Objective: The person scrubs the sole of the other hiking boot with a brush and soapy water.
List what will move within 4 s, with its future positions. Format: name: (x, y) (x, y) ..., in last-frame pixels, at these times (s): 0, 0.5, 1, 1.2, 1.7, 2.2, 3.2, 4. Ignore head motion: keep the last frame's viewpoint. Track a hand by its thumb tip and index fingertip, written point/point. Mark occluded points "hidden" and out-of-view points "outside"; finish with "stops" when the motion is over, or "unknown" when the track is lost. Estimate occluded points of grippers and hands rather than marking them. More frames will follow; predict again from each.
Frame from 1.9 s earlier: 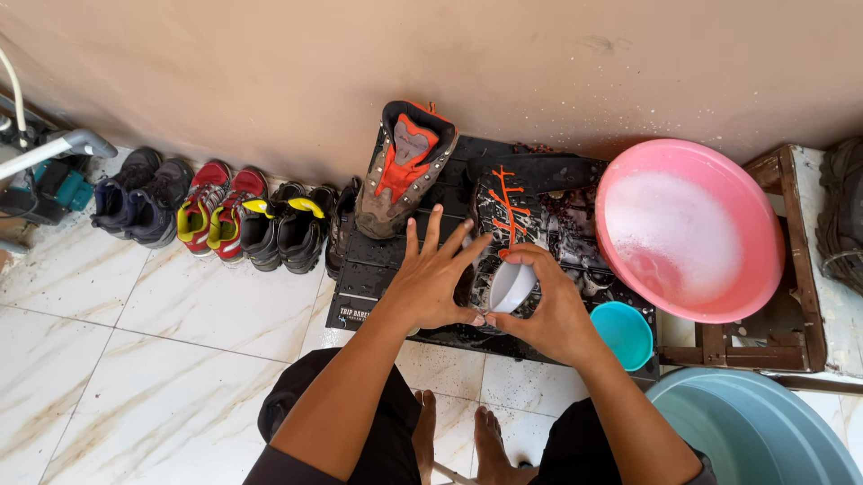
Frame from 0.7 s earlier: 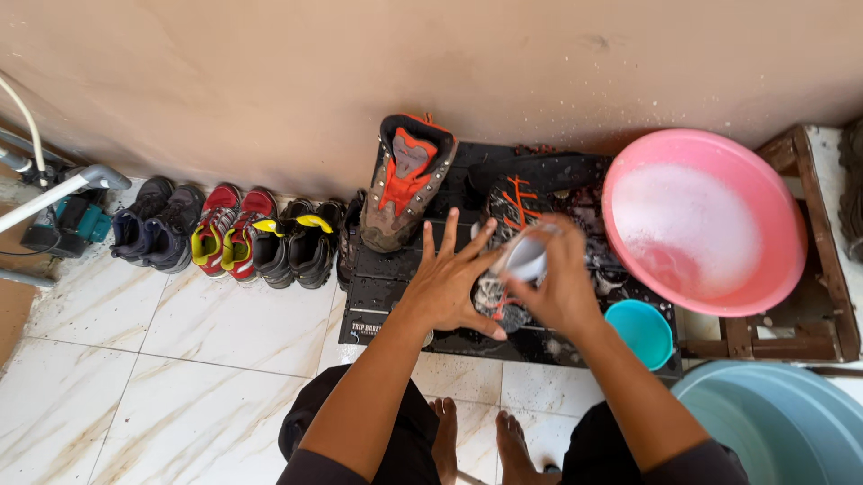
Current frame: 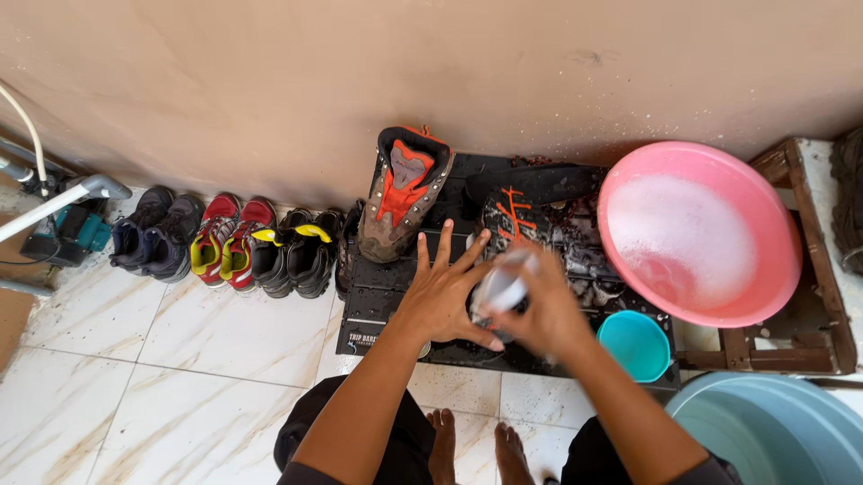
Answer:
white scrub brush: (503, 287) (502, 285) (517, 274) (492, 303) (493, 301) (510, 283) (526, 266) (536, 254)
left hand: (504, 352)/(501, 256) (507, 347)/(495, 256) (510, 350)/(497, 253) (500, 346)/(497, 254) (504, 345)/(497, 255) (512, 350)/(499, 256) (518, 332)/(496, 249) (519, 334)/(497, 248)
right hand: (485, 307)/(498, 263) (489, 305)/(497, 265) (499, 295)/(509, 258) (474, 335)/(473, 295) (477, 326)/(475, 293) (494, 309)/(496, 280) (506, 280)/(516, 257) (515, 270)/(525, 244)

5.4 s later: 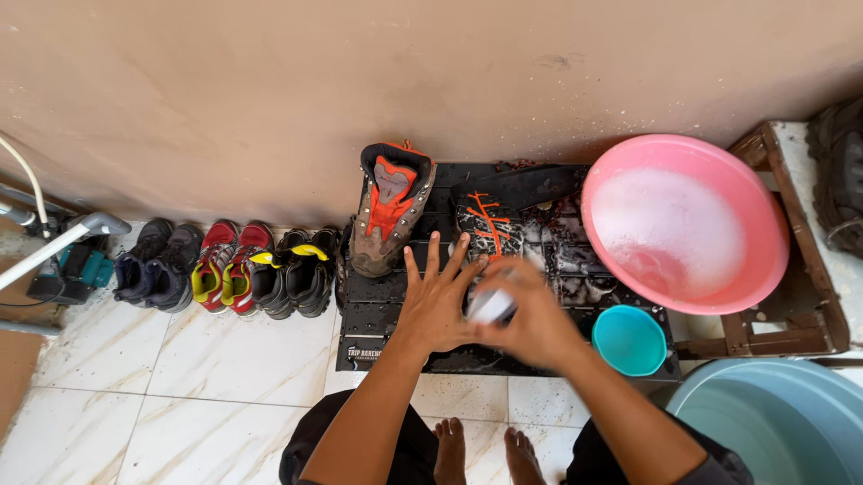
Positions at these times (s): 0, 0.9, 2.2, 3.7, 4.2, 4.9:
hiking boot with black and orange sole: (491, 251) (484, 262) (480, 259) (487, 264) (486, 260) (478, 264)
white scrub brush: (491, 302) (516, 283) (496, 304) (518, 264) (522, 261) (503, 261)
right hand: (475, 328)/(475, 295) (498, 299)/(503, 276) (478, 325)/(480, 296) (507, 276)/(515, 253) (507, 280)/(522, 267) (494, 283)/(507, 280)

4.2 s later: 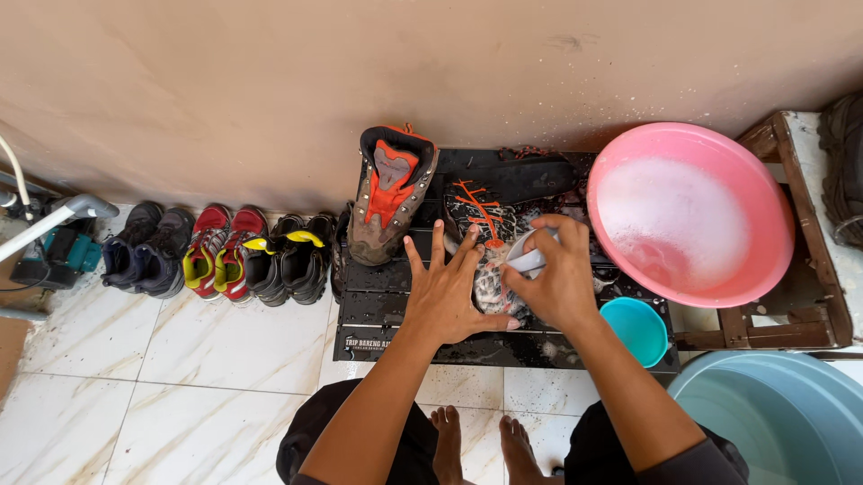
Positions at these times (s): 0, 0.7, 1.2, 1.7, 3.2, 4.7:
hiking boot with black and orange sole: (491, 251) (483, 254) (488, 250) (489, 244) (452, 259) (456, 255)
white scrub brush: (529, 252) (509, 252) (510, 258) (552, 256) (539, 270) (513, 278)
left hand: (517, 321)/(482, 251) (507, 329)/(480, 250) (512, 323)/(482, 253) (499, 320)/(478, 249) (515, 323)/(479, 253) (515, 333)/(486, 257)
right hand: (512, 271)/(528, 259) (498, 274)/(512, 271) (496, 277)/(516, 269) (530, 268)/(565, 225) (512, 282)/(547, 239) (498, 304)/(506, 263)

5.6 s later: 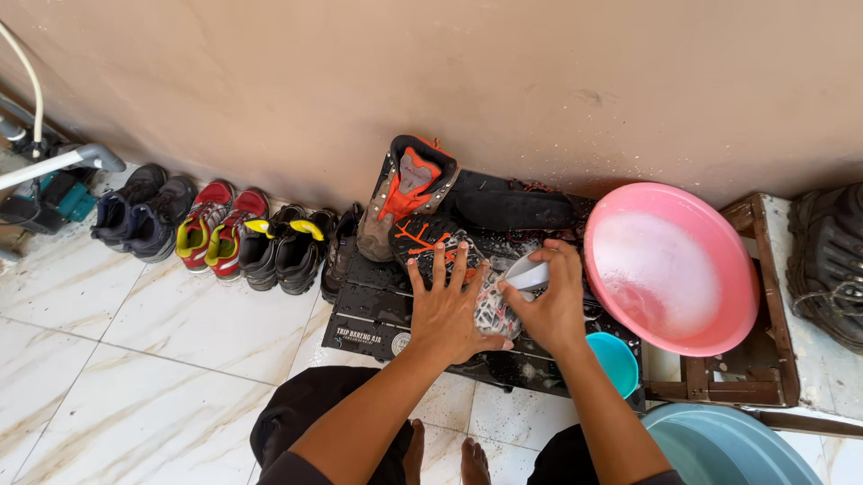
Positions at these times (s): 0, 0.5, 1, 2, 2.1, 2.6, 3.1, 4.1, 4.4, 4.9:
white scrub brush: (526, 273) (527, 272) (516, 275) (492, 306) (523, 275) (532, 278) (526, 299) (553, 307) (535, 293) (557, 276)
left hand: (508, 344)/(484, 262) (496, 326)/(473, 260) (495, 335)/(469, 257) (482, 331)/(472, 257) (493, 333)/(474, 258) (497, 334)/(471, 258) (494, 337)/(472, 258) (490, 336)/(473, 259) (489, 328)/(474, 262) (477, 330)/(474, 262)
right hand: (503, 285)/(534, 260) (504, 283)/(533, 253) (494, 284)/(522, 257) (472, 329)/(489, 291) (504, 286)/(527, 259) (512, 289)/(536, 266) (510, 314)/(529, 299) (530, 318)/(559, 310) (515, 305)/(541, 290) (533, 275)/(562, 270)

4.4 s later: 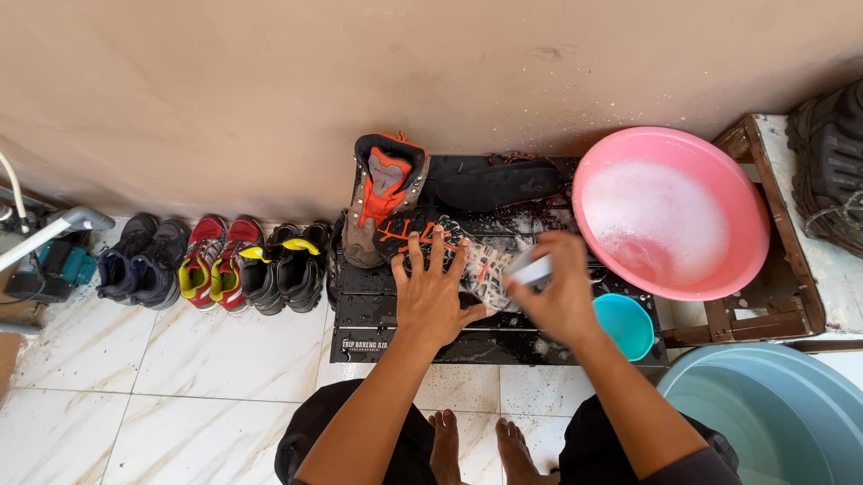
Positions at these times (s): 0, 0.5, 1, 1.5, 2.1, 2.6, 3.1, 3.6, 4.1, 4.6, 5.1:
hiking boot with black and orange sole: (456, 257) (458, 262) (460, 259) (452, 278) (453, 288) (455, 287) (455, 285) (452, 282) (457, 284) (475, 289) (477, 276)
white scrub brush: (529, 267) (547, 245) (545, 279) (532, 284) (521, 243) (525, 242) (517, 252) (502, 285) (517, 257) (544, 318) (529, 325)
left hand: (490, 310)/(463, 247) (478, 315)/(462, 247) (442, 305)/(466, 241) (499, 348)/(478, 258) (493, 331)/(472, 248) (501, 335)/(439, 240) (499, 334)/(439, 239) (487, 330)/(439, 239) (497, 331)/(449, 245) (488, 362)/(499, 268) (512, 324)/(447, 251)
right hand: (511, 282)/(534, 262) (522, 250)/(551, 238) (523, 278)/(546, 267) (501, 305)/(540, 252) (498, 260)/(522, 213) (507, 265)/(527, 220) (505, 274)/(531, 246) (486, 318)/(498, 260) (502, 276)/(520, 242) (530, 314)/(542, 299) (511, 333)/(517, 269)

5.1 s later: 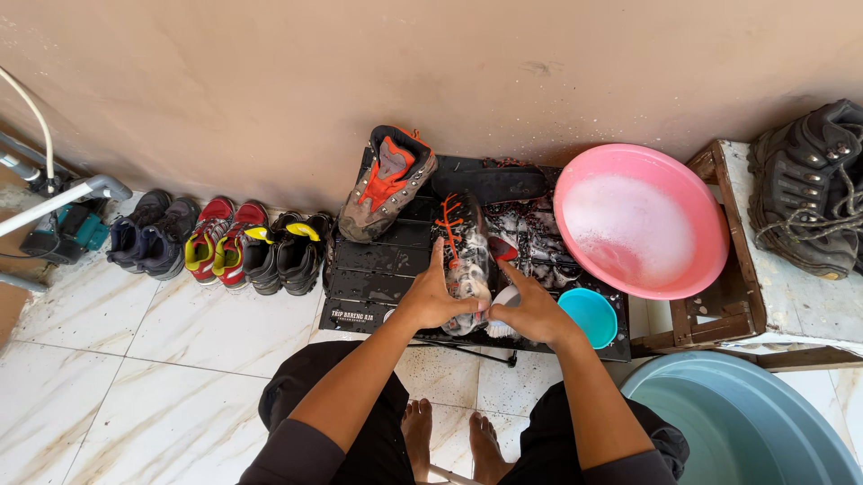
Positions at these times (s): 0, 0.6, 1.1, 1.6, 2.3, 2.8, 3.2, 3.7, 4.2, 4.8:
hiking boot with black and orange sole: (461, 261) (472, 241) (476, 237) (467, 237) (471, 238) stops
white scrub brush: (504, 310) (512, 265) (523, 263) (524, 284) stops
small teal plastic bowl: (588, 318) (588, 318) (588, 318) (588, 318) (566, 302) (521, 242) (517, 190) (524, 159) (494, 224) (565, 318)
left hand: (488, 304)/(437, 238) (468, 319)/(469, 242) (494, 319)/(477, 249) (483, 311)/(456, 255) (458, 313)/(458, 257) (459, 313)/(464, 252) stops
right hand: (487, 314)/(499, 260) (505, 257)/(521, 245) (513, 257)/(534, 248) (533, 293)/(559, 254) (550, 328)/(594, 281) (521, 281)/(541, 209) (526, 231)/(536, 155) (525, 201)/(543, 127) (517, 260)/(496, 197) (560, 356)/(582, 294)

